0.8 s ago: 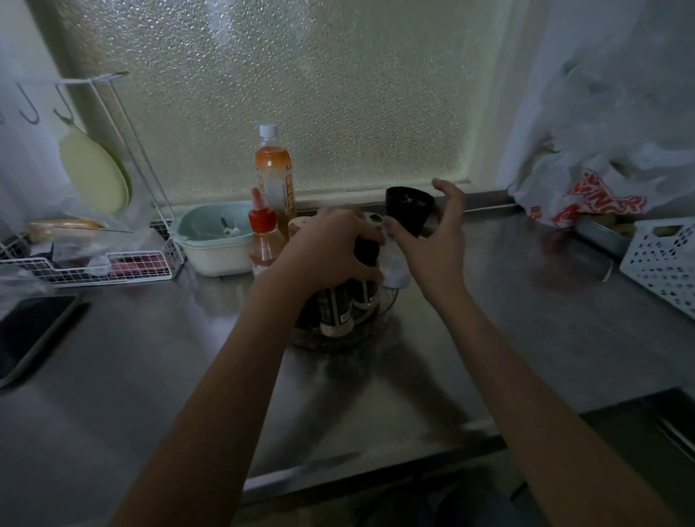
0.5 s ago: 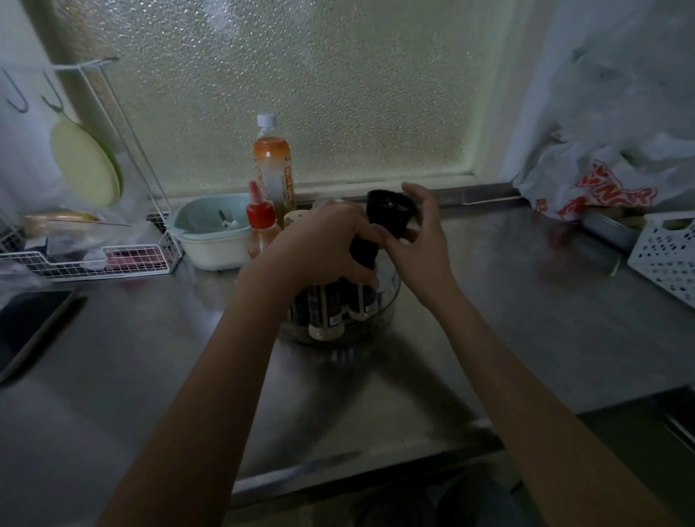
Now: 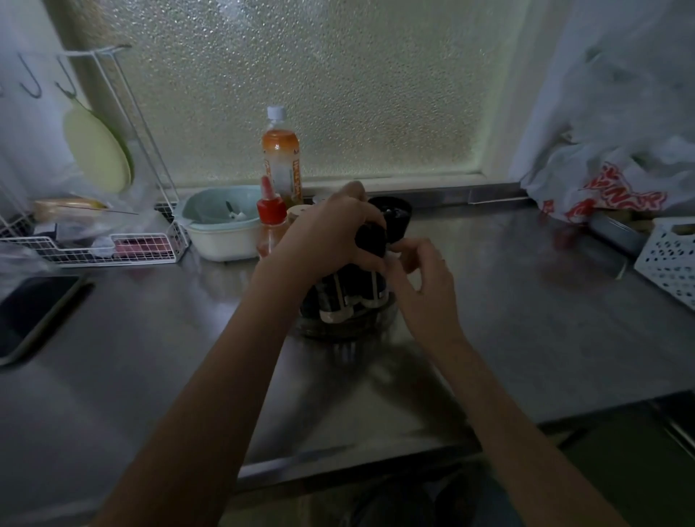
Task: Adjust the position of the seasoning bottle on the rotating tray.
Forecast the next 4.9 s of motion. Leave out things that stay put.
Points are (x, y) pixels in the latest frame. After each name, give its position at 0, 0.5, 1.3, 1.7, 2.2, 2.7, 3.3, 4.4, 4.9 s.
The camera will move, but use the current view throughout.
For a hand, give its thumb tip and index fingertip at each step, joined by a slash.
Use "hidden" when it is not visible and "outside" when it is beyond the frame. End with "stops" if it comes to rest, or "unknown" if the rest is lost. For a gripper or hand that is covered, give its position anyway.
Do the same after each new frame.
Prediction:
small yellow-capped bottle: hidden (253, 288) hidden hidden (323, 292) (334, 296) (322, 301) (413, 258) (385, 262)
black-capped spice jar: (371, 272) (375, 274) (375, 272) (375, 270) (362, 274) (351, 267) (335, 262) (354, 277) (354, 277)
black-capped spice jar: (335, 293) (343, 291) (343, 276) (340, 255) (318, 257) (320, 252) (306, 249) (323, 266) (320, 267)
left hand: (388, 264)/(388, 222) (344, 222)/(341, 209) (311, 279)/(296, 250) (351, 294)/(348, 263) (325, 285)/(312, 242) (334, 291)/(329, 284) (337, 282)/(320, 282) (337, 280)/(324, 291) (327, 280)/(318, 288)
right hand: (389, 256)/(391, 252) (363, 290)/(380, 266) (350, 292)/(389, 249) (358, 286)/(380, 272) (346, 294)/(370, 272) (344, 296)/(362, 291) (335, 291)/(350, 308) (396, 270)/(417, 251) (384, 276)/(387, 254)

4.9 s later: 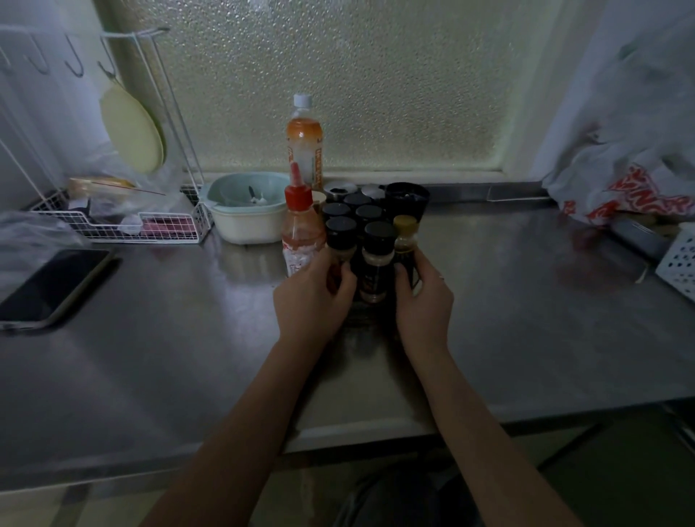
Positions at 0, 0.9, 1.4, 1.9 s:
black-topped glass grinder: (406, 209) (406, 209) (408, 207) (433, 183)
small yellow-capped bottle: (404, 250) (398, 254) (401, 254) (425, 221)
black-capped spice jar: (376, 262) (376, 262) (373, 263) (400, 225)
black-capped spice jar: (340, 252) (336, 256) (340, 256) (372, 220)
clear rotating tray of seasonings: (365, 306) (355, 306) (360, 304) (390, 255)
red-nozzle sauce bottle: (302, 231) (302, 230) (306, 227) (350, 189)
left hand: (347, 264)/(337, 272) (310, 265)/(294, 258) (309, 276)/(298, 260) (346, 236)/(338, 223)
right hand: (401, 265)/(405, 243) (391, 275)/(408, 255) (408, 280)/(417, 270) (433, 242)/(435, 240)

